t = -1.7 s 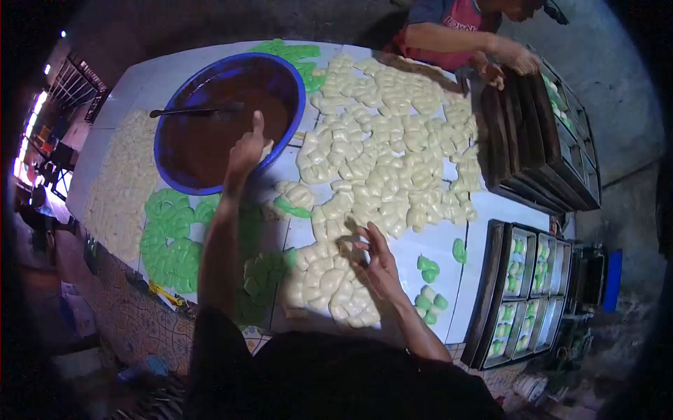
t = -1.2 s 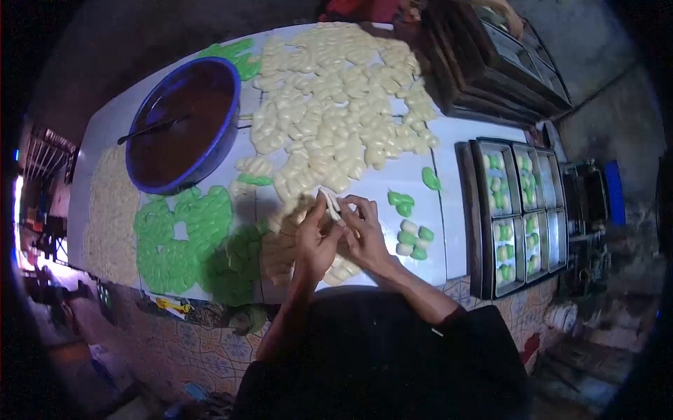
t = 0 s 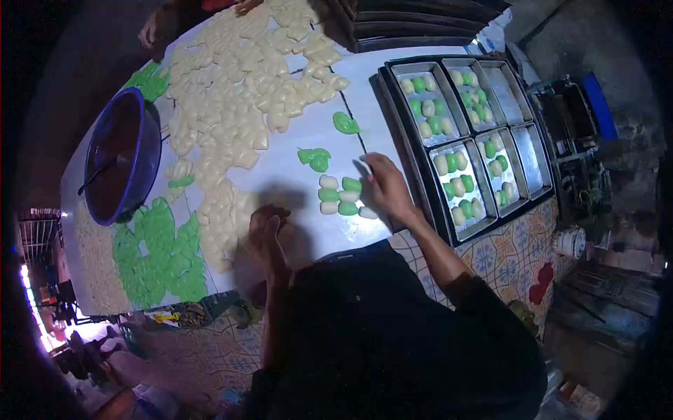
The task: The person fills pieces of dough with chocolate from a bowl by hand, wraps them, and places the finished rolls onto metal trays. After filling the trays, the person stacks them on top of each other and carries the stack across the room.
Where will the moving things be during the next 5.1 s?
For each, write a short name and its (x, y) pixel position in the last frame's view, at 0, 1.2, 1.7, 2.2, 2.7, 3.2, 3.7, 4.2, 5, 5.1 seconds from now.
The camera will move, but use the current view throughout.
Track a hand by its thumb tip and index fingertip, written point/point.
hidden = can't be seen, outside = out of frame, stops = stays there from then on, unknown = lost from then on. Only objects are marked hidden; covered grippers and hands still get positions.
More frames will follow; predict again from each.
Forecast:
green dough piece: (346, 124) (224, 176) (137, 169) (231, 187) (312, 219) (375, 202) hidden hidden hidden (366, 202)
white dough piece: hidden hidden hidden hidden hidden hidden hidden (303, 171) (257, 194) (248, 198)
left hand: (279, 213)/(277, 204) (155, 206)/(171, 179) (121, 141)/(135, 162) (216, 196)/(216, 179) (302, 213)/(303, 211) (335, 218)/(338, 210) (326, 220)/(336, 223) (302, 228)/(279, 203) (260, 198)/(258, 180) (252, 198)/(248, 178)
right hand: (369, 177)/(365, 152) (211, 204)/(211, 167) (214, 182)/(225, 146) (237, 196)/(231, 183) (308, 223)/(299, 203) (372, 207)/(367, 190) (344, 198)/(335, 182) (305, 157)/(309, 152) (298, 167)/(295, 153) (279, 184)/(269, 189)

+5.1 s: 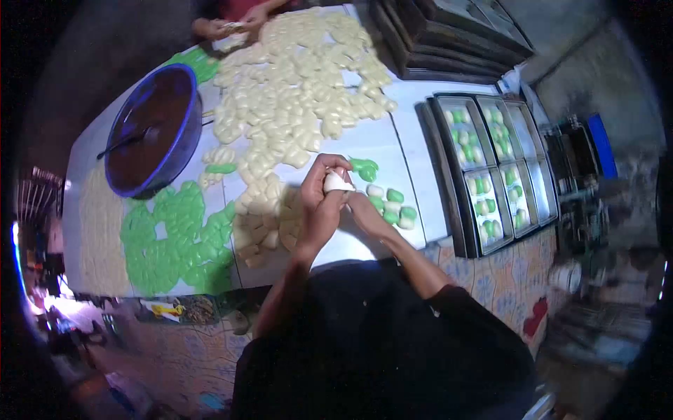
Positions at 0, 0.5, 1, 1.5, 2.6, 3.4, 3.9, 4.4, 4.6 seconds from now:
white dough piece: (338, 183) (198, 177) (321, 210) (333, 216) (300, 199) (174, 143) (272, 173) (330, 200) (351, 203)
white dough piece: hidden (383, 221) (475, 146) (377, 152) stops
left hand: (340, 184)/(344, 164) (181, 161)/(179, 147) (325, 211)/(327, 197) (322, 211)/(322, 169) (293, 196)/(294, 192) (165, 107)/(175, 129) (242, 163)/(264, 159) (325, 213)/(327, 198) (345, 209)/(340, 200)
right hand: (348, 181)/(331, 186) (419, 170)/(402, 168) (509, 122)/(490, 102) (373, 168)/(363, 169) (293, 180)/(288, 180) (270, 167)/(277, 138) (284, 172)/(283, 169) (343, 211)/(334, 197) (362, 193)/(357, 185)

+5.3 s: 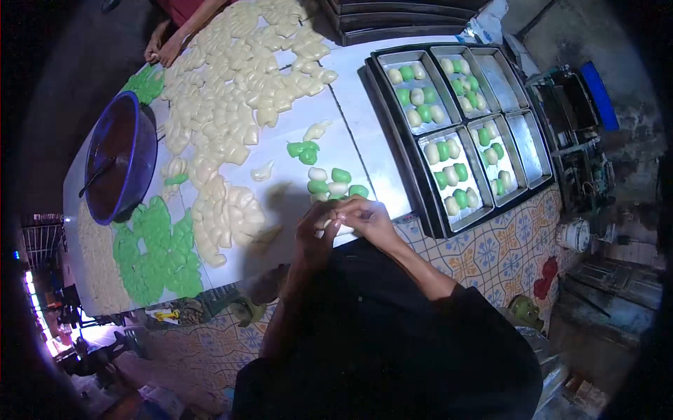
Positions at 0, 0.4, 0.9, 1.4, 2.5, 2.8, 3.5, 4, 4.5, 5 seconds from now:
cluster of green and white dough rolls: (332, 186) (332, 186) (335, 187) (331, 174) (526, 144) (526, 149) (530, 150) (519, 136) (527, 141) (527, 148)
white dough piece: (336, 218) (361, 178) (354, 177) hidden hidden hidden hidden hidden hidden hidden
left hand: (339, 219)/(337, 202) (311, 191)/(300, 173) (315, 178)/(300, 158) (298, 156)/(301, 138) (525, 139)/(537, 133) (524, 138)/(533, 136) (529, 147)/(538, 144) (521, 124)/(528, 128) (529, 141)/(533, 135) (530, 173)/(526, 157)
right hand: (340, 214)/(338, 212) (362, 184)/(358, 168) (355, 189)/(354, 162) (333, 161)/(325, 160) (529, 158)/(536, 147) (531, 169)/(538, 160) (537, 177)/(537, 165) (527, 155)/(527, 145) (532, 148)/(534, 139) (540, 177)/(540, 165)

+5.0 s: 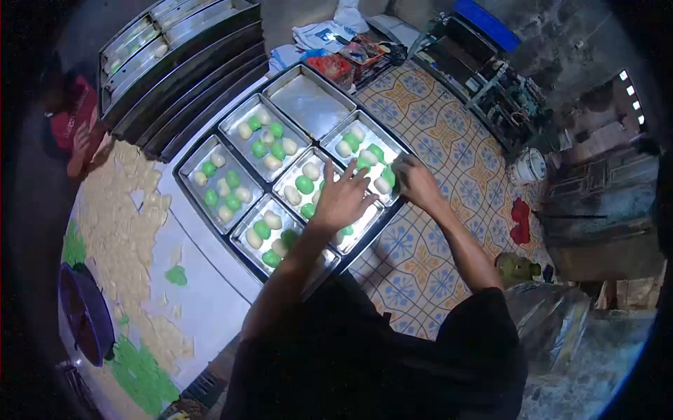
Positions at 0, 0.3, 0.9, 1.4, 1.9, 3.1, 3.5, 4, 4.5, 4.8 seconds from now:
white dough piece: hidden hidden (187, 346) (157, 349) (89, 325) (168, 334) (195, 343) (193, 313) stops
green dough piece: (180, 279) (180, 279) (180, 279) (180, 279) (180, 279) (180, 279) (180, 279) (175, 278) (162, 307) (142, 343)
left hand: (372, 194)/(363, 176) (264, 279)/(261, 265) (170, 361)/(170, 355) (144, 358)/(142, 353) (76, 340)/(81, 323) (154, 346)/(156, 341) (174, 355)/(148, 336) (167, 308)/(147, 289) (152, 320)/(149, 306) (142, 344)/(141, 342)
right hand: (399, 183)/(394, 169) (351, 191)/(346, 177) (165, 324)/(158, 316) (128, 351)/(128, 343) (118, 364)/(112, 330) (147, 349)/(144, 343) (174, 347)/(170, 334) (168, 291)/(167, 284) (155, 318)/(147, 305) (119, 352)/(118, 338)

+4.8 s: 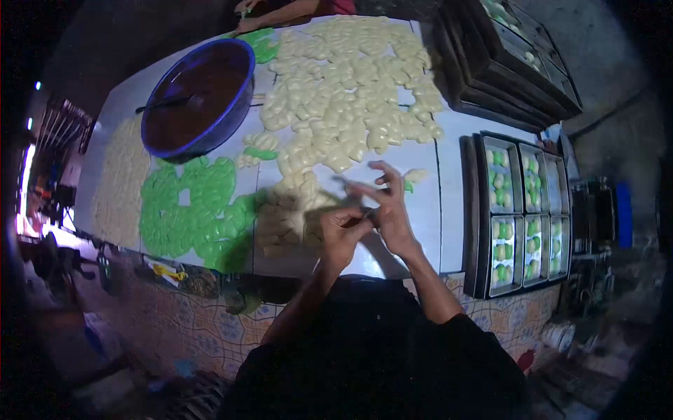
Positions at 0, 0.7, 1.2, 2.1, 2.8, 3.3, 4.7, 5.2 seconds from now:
green dough piece: (368, 215) (216, 129) (310, 183) (382, 253) (384, 232) (385, 218) stops
white dough piece: (357, 190) (357, 190) (357, 190) (357, 190) (359, 191) (317, 217) (317, 172) (365, 229)
left hand: (369, 217)/(372, 214) (218, 92)/(222, 120) (265, 160)/(296, 162) (382, 249)/(380, 231) (314, 249)/(313, 241) (313, 216)/(315, 209) (288, 154)/(305, 156) (367, 224)/(364, 223)
right hand: (372, 203)/(358, 183) (312, 171)/(317, 150) (326, 179)/(319, 175) (386, 237)/(394, 209) (376, 200)/(375, 198) (317, 215)/(310, 206) (318, 181)/(321, 166) (371, 231)/(369, 214)

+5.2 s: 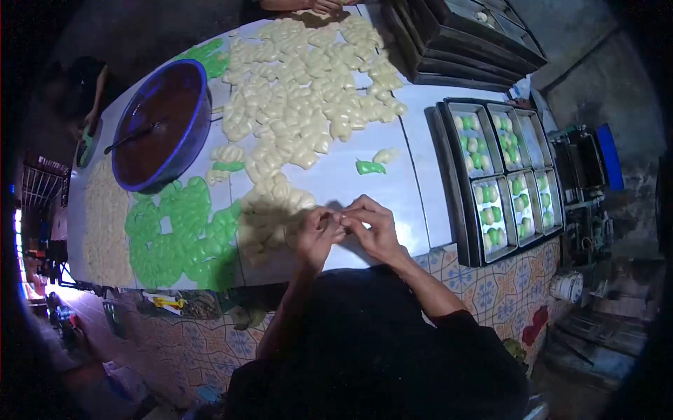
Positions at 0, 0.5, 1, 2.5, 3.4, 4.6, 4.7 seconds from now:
white dough piece: (341, 219) (368, 189) (362, 196) (362, 196) hidden hidden hidden
green dough piece: (370, 167) (370, 167) (368, 166) (181, 134) (345, 220) (368, 225) (370, 226)
white dough piece: (386, 155) (386, 155) (386, 155) (386, 155) (386, 155) (325, 197) (314, 203)
left hand: (340, 214)/(338, 213) (330, 214)/(312, 189) (344, 197)/(324, 189) (171, 103)/(188, 129) (345, 208)/(344, 212) (305, 212)/(301, 196) (300, 211)/(296, 199)
right hand: (345, 220)/(339, 203) (366, 193)/(359, 180) (374, 170)/(372, 159) (277, 172)/(286, 139) (346, 213)/(340, 199) (322, 210)/(314, 189) (302, 211)/(294, 195)

